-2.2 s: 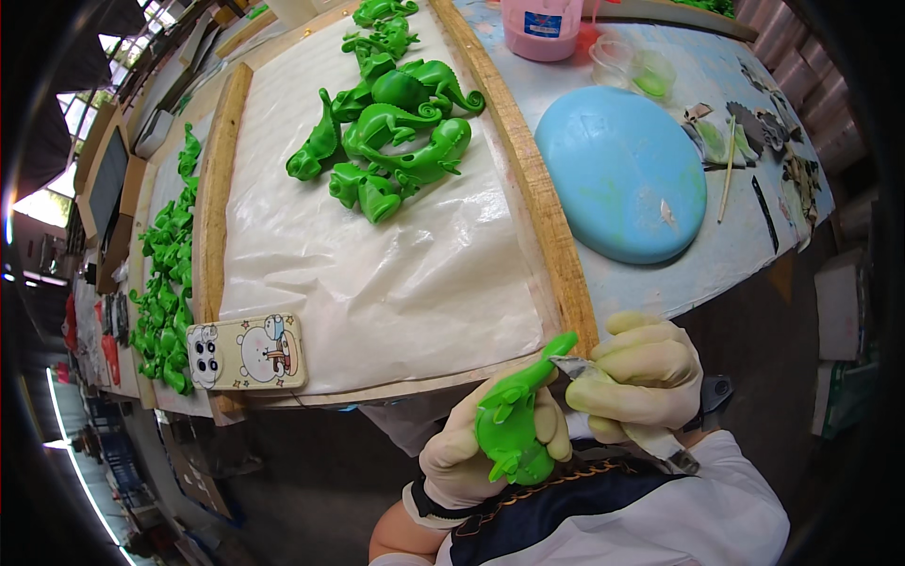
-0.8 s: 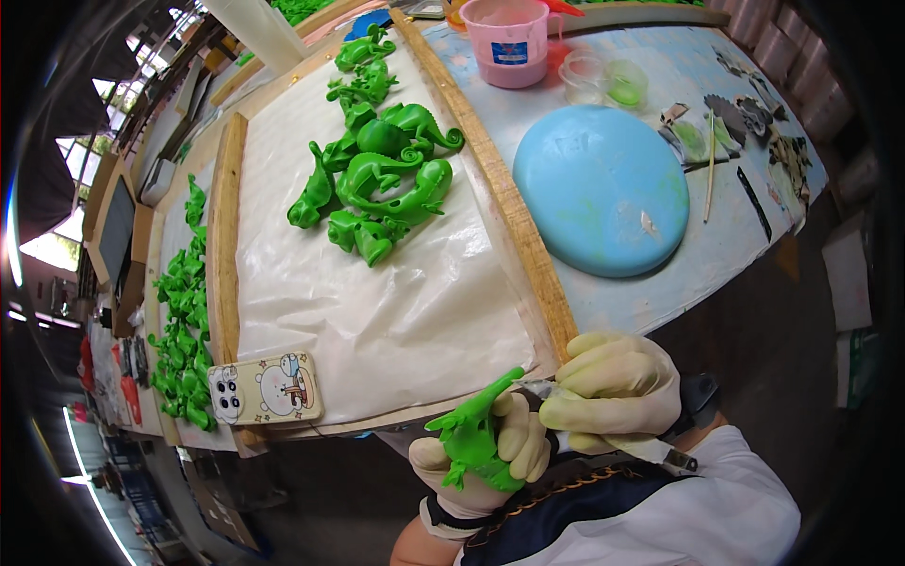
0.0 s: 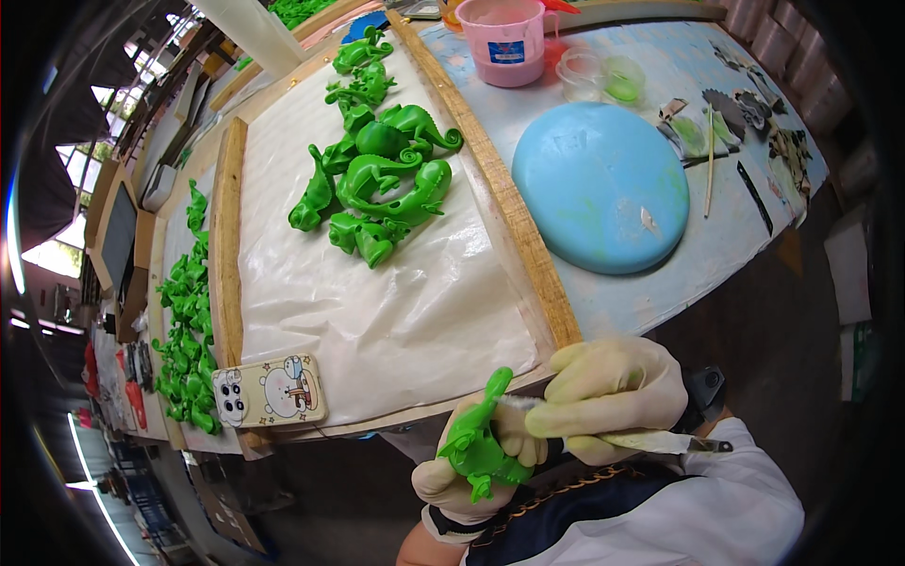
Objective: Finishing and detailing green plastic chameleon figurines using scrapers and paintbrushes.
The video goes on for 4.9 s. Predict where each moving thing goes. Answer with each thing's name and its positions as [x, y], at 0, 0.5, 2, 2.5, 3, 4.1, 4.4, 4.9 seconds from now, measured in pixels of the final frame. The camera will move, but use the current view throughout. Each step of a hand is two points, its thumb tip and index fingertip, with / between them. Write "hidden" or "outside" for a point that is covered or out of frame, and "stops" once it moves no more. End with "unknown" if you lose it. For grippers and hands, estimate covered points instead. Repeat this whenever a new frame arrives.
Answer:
green plastic chameleon figurine: [474, 443] [471, 443] [464, 438] [460, 440] [458, 443] [473, 425] [472, 424] [465, 423]
tape-wrapped scraper knife: [611, 433] [610, 437] [585, 435] [597, 424] [603, 434] [565, 453] [576, 441] [578, 434]
left hand: [428, 474]/[502, 405] [425, 472]/[498, 410] [414, 465]/[486, 410] [418, 464]/[484, 409] [416, 465]/[485, 421] [425, 453]/[482, 364] [445, 440]/[477, 364] [440, 430]/[470, 366]
right hand: [566, 443]/[545, 417] [569, 450]/[542, 422] [540, 444]/[510, 415] [552, 438]/[521, 410] [554, 439]/[520, 412] [540, 463]/[511, 439] [530, 449]/[524, 435] [538, 441]/[514, 425]

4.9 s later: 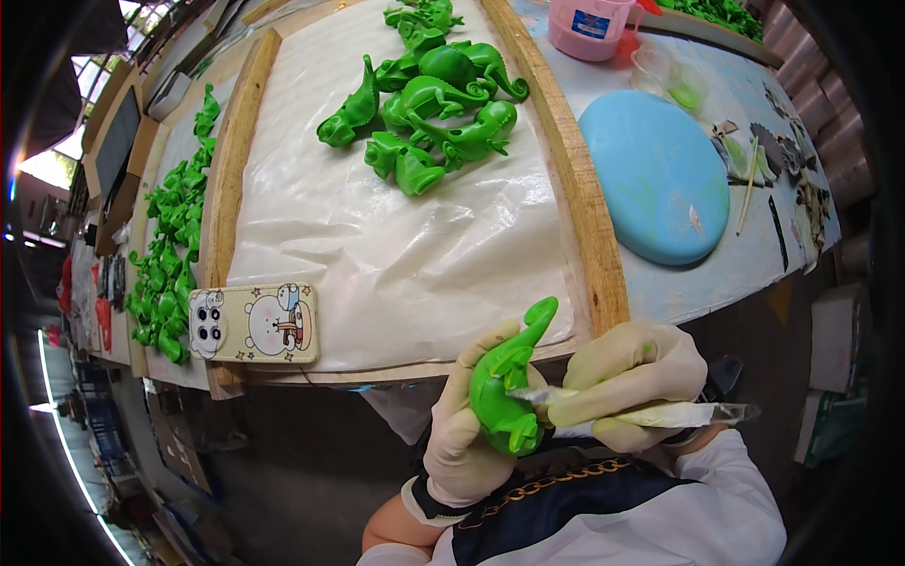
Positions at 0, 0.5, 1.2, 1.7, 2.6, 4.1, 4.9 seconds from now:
green plastic chameleon figurine: [499, 388] [498, 386] [500, 386] [499, 382] [483, 382] stops
tape-wrapped scraper knife: [633, 412] [665, 395] [601, 424] [610, 418] [650, 398] [615, 436] [591, 445]
left hand: [476, 393]/[508, 325] [464, 415]/[504, 322] [446, 373]/[517, 351] [450, 380]/[507, 326] [434, 378]/[505, 394] [436, 377]/[496, 353] [432, 385]/[487, 406]
right hand: [582, 417]/[572, 394] [625, 410]/[600, 388] [555, 423]/[543, 406] [569, 418]/[543, 378] [628, 418]/[607, 374] [579, 445]/[551, 425] [553, 442]/[544, 425]

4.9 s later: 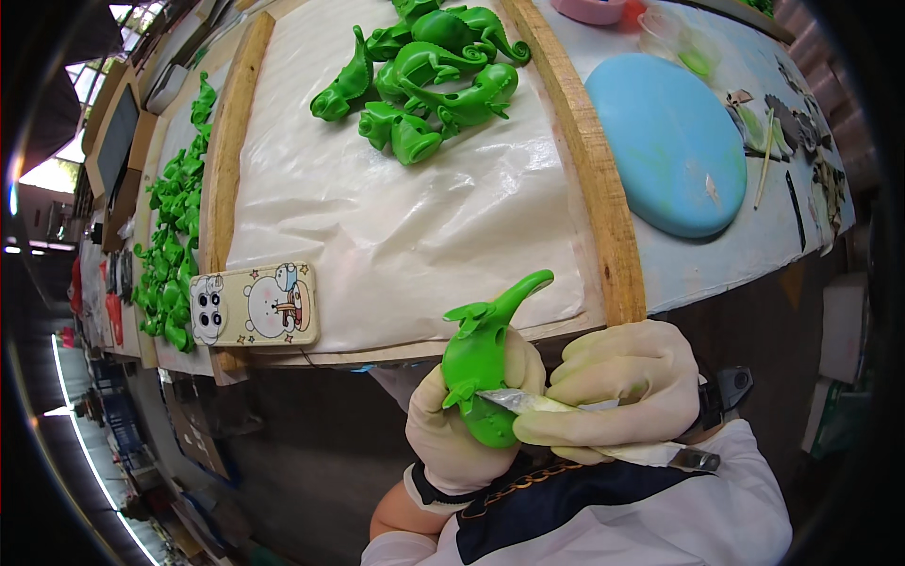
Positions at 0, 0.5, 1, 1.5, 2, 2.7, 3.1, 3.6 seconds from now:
green plastic chameleon figurine: [477, 365] [473, 363] [472, 360] [476, 364] [475, 360] [456, 347] [452, 345] [447, 353]
tape-wrapped scraper knife: [597, 434] [618, 429] [610, 420] [641, 411] [607, 423] [612, 431] [618, 412] [599, 388]
left hand: [427, 366]/[488, 389] [437, 359]/[499, 338] [439, 352]/[505, 297] [432, 363]/[500, 345] [426, 355]/[489, 368] [427, 388]/[429, 296] [446, 389]/[424, 295] [438, 407]/[430, 303]
right hand: [557, 429]/[547, 412] [572, 425]/[555, 419] [565, 413]/[554, 404] [588, 425]/[567, 410] [569, 424]/[541, 409] [584, 472]/[555, 417] [567, 429]/[544, 408] [578, 403]/[543, 384]

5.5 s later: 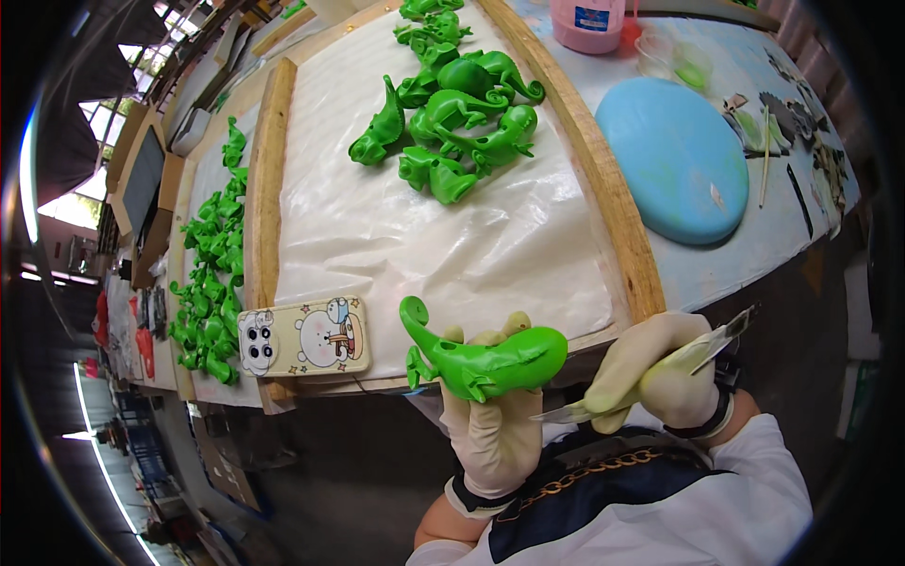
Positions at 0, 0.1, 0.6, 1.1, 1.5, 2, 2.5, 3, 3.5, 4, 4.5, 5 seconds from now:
green plastic chameleon figurine: [478, 365] [479, 361] [490, 356] [488, 356] [481, 367] [461, 360] [448, 355] [436, 350] [472, 343] [502, 314] [511, 307] [501, 311]
tape-wrapped scraper knife: [651, 379] [674, 372] [754, 283] [734, 291] [726, 291] [722, 290] [722, 293] [731, 286] [816, 181] [796, 122] [737, 86] [765, 97]
thin wooden paintbrush: [766, 160] [766, 160] [766, 160] [766, 160] [766, 160] [766, 160] [766, 160] [766, 160] [766, 160] [790, 85] [729, 59] [764, 66]
left hand: [480, 408]/[450, 328] [472, 408]/[450, 326] [455, 386]/[477, 319] [440, 377]/[484, 313] [430, 392]/[503, 303] [433, 398]/[455, 328] [431, 387]/[451, 339] [429, 393]/[461, 323] [437, 365]/[474, 297] [486, 336]/[496, 281] [501, 333]/[510, 279] [490, 336]/[504, 286]
right hand: [641, 390]/[599, 396] [701, 365]/[643, 385] [786, 283]/[732, 250] [767, 289]/[713, 268] [757, 291]/[703, 270] [747, 288]/[696, 272] [747, 289]/[697, 273] [763, 284]/[706, 260] [810, 168]/[803, 149] [785, 79]/[784, 84] [723, 59]/[720, 57] [760, 63]/[758, 65]

